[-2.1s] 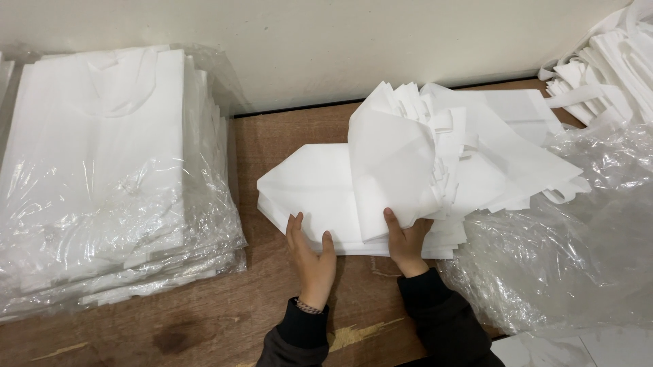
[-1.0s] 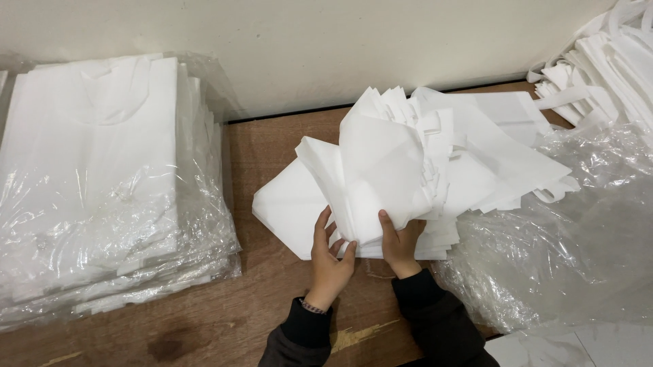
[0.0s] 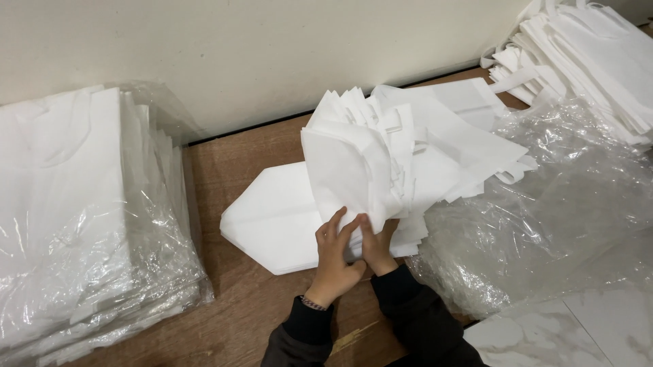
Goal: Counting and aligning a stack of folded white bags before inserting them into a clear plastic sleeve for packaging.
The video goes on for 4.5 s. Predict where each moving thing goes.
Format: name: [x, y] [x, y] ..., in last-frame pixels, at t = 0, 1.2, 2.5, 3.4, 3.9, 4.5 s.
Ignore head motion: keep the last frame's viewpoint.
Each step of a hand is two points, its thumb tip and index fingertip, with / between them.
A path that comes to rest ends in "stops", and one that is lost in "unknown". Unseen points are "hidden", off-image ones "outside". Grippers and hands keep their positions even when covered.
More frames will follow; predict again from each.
left hand: [358, 266]/[361, 220] [257, 253]/[230, 247] [268, 248]/[258, 234] [318, 254]/[304, 218] [349, 249]/[357, 215] [363, 252]/[380, 216]
right hand: [361, 205]/[383, 188] [357, 209]/[372, 198] [356, 204]/[367, 191] [354, 205]/[372, 194] [363, 204]/[379, 202] [367, 208]/[387, 199]

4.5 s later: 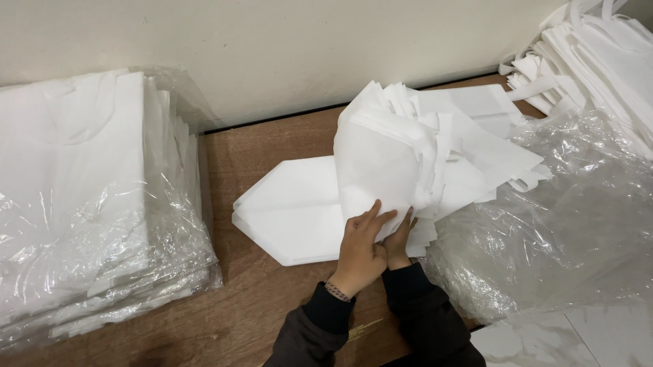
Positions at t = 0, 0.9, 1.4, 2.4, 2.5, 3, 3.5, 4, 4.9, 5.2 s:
left hand: [374, 248]/[393, 214] [342, 256]/[356, 241] [271, 242]/[251, 232] [282, 243]/[260, 226] [280, 241]/[258, 223] [306, 243]/[254, 218] [345, 262]/[324, 220] [371, 272]/[361, 227] [374, 270]/[382, 223] [374, 270]/[381, 224]

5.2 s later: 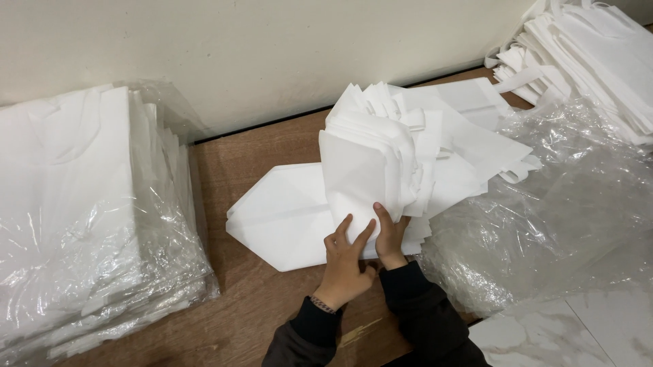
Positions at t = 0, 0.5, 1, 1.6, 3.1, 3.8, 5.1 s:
stack of folded white bags: [359, 190] [357, 188] [345, 189] [343, 189] [352, 187] [360, 185] [347, 190]
left hand: [369, 268]/[374, 221] [290, 238]/[264, 222] [269, 242]/[231, 245] [270, 245]/[232, 246] [358, 254]/[365, 224] [363, 262]/[380, 222] [285, 245]/[239, 259]
right hand: [377, 203]/[393, 186] [369, 197]/[391, 187] [366, 201]/[388, 190] [367, 201]/[387, 190] [376, 196]/[375, 187] [381, 202]/[396, 186] [374, 195]/[390, 187]

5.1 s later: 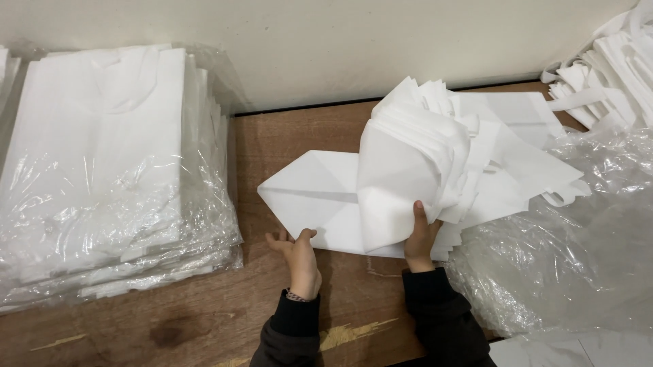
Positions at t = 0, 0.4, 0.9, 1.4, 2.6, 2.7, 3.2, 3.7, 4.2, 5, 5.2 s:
stack of folded white bags: [388, 183] [388, 182] [419, 171] [423, 170] [351, 191] [350, 191] [341, 194] [330, 176] [336, 190] [349, 179] [337, 175]
left hand: [317, 228]/[267, 234] [322, 235]/[299, 216] [363, 236]/[377, 212] [400, 252]/[391, 211] [361, 243]/[313, 250] [368, 250]/[324, 247] [356, 230]/[327, 245] [286, 163]/[263, 173] [301, 165]/[274, 158] [317, 167]/[285, 161] [299, 161]/[282, 158]
right hand: [417, 192]/[432, 187] [416, 195]/[431, 189] [419, 202]/[439, 188] [419, 199]/[440, 192] [350, 129]/[362, 115] [349, 137]/[361, 128] [341, 142]/[355, 143] [351, 141]/[368, 149] [364, 161]/[380, 171] [386, 143]/[386, 143] [362, 158]/[374, 150]

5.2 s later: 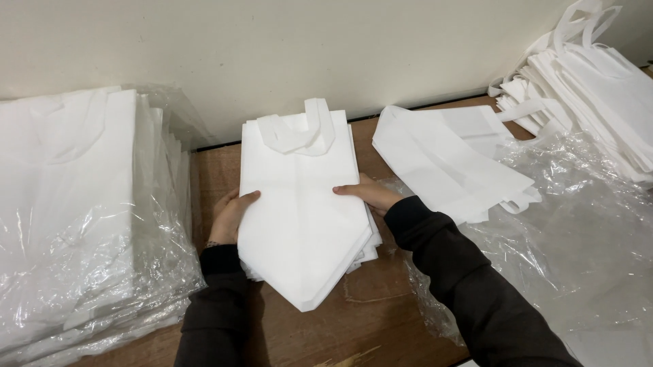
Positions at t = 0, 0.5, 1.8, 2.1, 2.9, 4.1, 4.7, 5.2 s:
stack of folded white bags: [304, 204] [319, 201] [335, 188] stops
clear plastic sleeve: [549, 240] [549, 240] [549, 240] [549, 240] [578, 256] [596, 242] [584, 267] [588, 248]
left hand: [264, 194]/[247, 191] [287, 195]/[266, 190] [296, 179]/[265, 167] [432, 162]/[430, 158] [556, 230]/[545, 230] [515, 219]/[523, 200] [495, 234]/[511, 231] [505, 219]/[531, 211]
right hand: [326, 186]/[339, 175] [358, 172]/[374, 163] [432, 163]/[433, 157] [576, 204]/[578, 203] [637, 269]/[627, 271] outside/[627, 215] [489, 267]/[473, 256] [464, 297]/[463, 289]

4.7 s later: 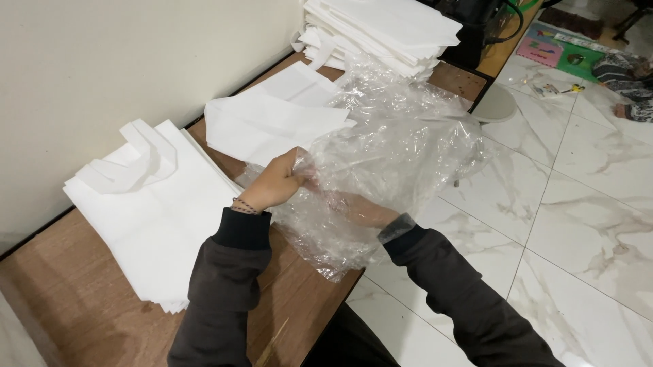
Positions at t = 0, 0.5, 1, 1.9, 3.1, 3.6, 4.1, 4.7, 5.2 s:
clear plastic sleeve: [383, 163] [370, 152] hidden hidden outside hidden hidden hidden hidden
left hand: [305, 177]/[315, 167] [271, 170]/[283, 153] [136, 172]/[84, 121] unknown
right hand: [327, 201]/[324, 197] [333, 233]/[338, 225] [322, 215]/[319, 204] outside outside outside outside outside outside

